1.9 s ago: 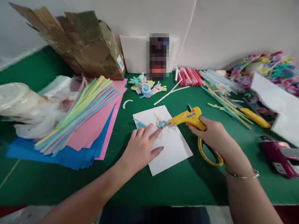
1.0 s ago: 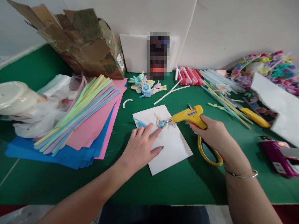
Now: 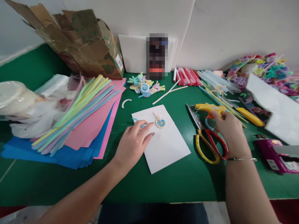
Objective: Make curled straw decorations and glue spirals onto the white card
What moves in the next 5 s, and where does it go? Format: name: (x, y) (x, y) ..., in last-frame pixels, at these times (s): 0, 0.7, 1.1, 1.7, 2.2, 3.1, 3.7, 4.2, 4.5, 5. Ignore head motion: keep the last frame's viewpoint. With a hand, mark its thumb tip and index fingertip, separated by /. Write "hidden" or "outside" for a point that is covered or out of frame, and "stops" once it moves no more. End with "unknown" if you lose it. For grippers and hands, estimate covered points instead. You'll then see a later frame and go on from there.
yellow hot glue gun: (213, 110) (219, 115) stops
red and yellow scissors: (204, 136) (204, 136) (204, 136) (204, 136) (204, 136) (202, 130) (206, 146) (215, 150) (222, 154) (201, 150)
blue curled straw bundle: (138, 123) (139, 124) (149, 123) (172, 115) (165, 115) (162, 114) (165, 114) (164, 113) (166, 113) (171, 118)
left hand: (151, 133)/(153, 125) (136, 120)/(137, 119) (143, 119)/(144, 120) (171, 118)/(170, 114) (169, 118)/(167, 115) (164, 116)/(162, 111) (165, 116)/(163, 112) (165, 116)/(163, 112) (167, 116)/(165, 112) (173, 123)/(171, 117)
right hand: (211, 111)/(218, 118) (192, 113)/(190, 114) (168, 122)/(165, 121) (175, 117)/(176, 116) (168, 123)/(168, 122) (203, 136)/(206, 137) (198, 153)/(204, 150) unknown

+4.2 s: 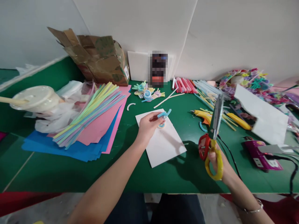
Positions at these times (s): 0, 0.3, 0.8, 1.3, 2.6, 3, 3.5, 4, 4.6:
red and yellow scissors: (205, 146) (210, 148) (194, 146) (194, 148) (197, 132) (207, 136) stops
blue curled straw bundle: (164, 114) (165, 114) (170, 119) (169, 119) (166, 118) (167, 117) (168, 123) (172, 116) (167, 119)
left hand: (165, 117)/(163, 114) (166, 117)/(164, 114) (171, 122)/(169, 118) (171, 123)/(170, 120) (168, 121)/(166, 117) (169, 119)/(168, 116) (173, 125)/(173, 120) (162, 115)/(164, 114) (163, 119)/(166, 118)

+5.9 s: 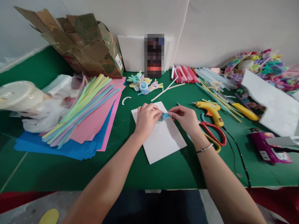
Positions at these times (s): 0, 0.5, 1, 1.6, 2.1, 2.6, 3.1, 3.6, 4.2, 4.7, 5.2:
right hand: (168, 113)/(169, 113) (169, 115)/(166, 116) (169, 115)/(166, 116) (170, 116)/(166, 118) stops

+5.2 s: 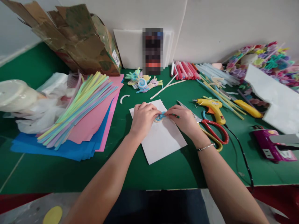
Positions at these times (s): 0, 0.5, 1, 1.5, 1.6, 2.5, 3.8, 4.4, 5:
left hand: (160, 114)/(161, 115) (157, 115)/(162, 116) (155, 112)/(158, 110) (157, 115)/(159, 115) (157, 115)/(159, 115) (158, 114)/(159, 114) (156, 116)/(159, 115) (153, 110)/(157, 109) (158, 134)/(159, 124)
right hand: (169, 114)/(164, 117) (168, 114)/(162, 116) (168, 114)/(162, 117) (168, 115)/(162, 117) (168, 115)/(162, 117) (168, 116)/(162, 119) (162, 115)/(164, 117) stops

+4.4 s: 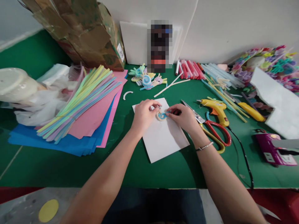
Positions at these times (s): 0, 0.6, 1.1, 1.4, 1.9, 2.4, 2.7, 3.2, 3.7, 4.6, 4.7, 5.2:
left hand: (157, 108)/(161, 107) (162, 132)/(163, 122) stops
right hand: (166, 114)/(166, 112) (166, 114)/(166, 113) (165, 113)/(166, 113) (165, 113)/(166, 113) (165, 114)/(166, 114) (169, 112)/(167, 113) (170, 115)/(167, 116) (171, 115)/(167, 117) (171, 116)/(167, 119) (169, 114)/(165, 115) stops

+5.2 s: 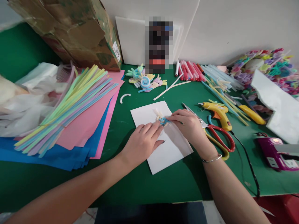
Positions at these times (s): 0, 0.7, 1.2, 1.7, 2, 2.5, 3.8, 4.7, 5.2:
left hand: (163, 140)/(164, 127) (163, 140)/(163, 128) (162, 140)/(163, 128) (154, 129)/(153, 121) (152, 128)/(149, 120) (143, 125)/(141, 124) (143, 118)/(145, 116) (152, 132)/(156, 131) (147, 123)/(151, 114)
right hand: (171, 118)/(165, 120) (171, 118)/(166, 121) (171, 117)/(166, 120) (180, 115)/(180, 117) (175, 128)/(174, 122) (179, 125)/(180, 116) (175, 115)/(170, 115) (163, 130)/(159, 135) (183, 139)/(179, 143)

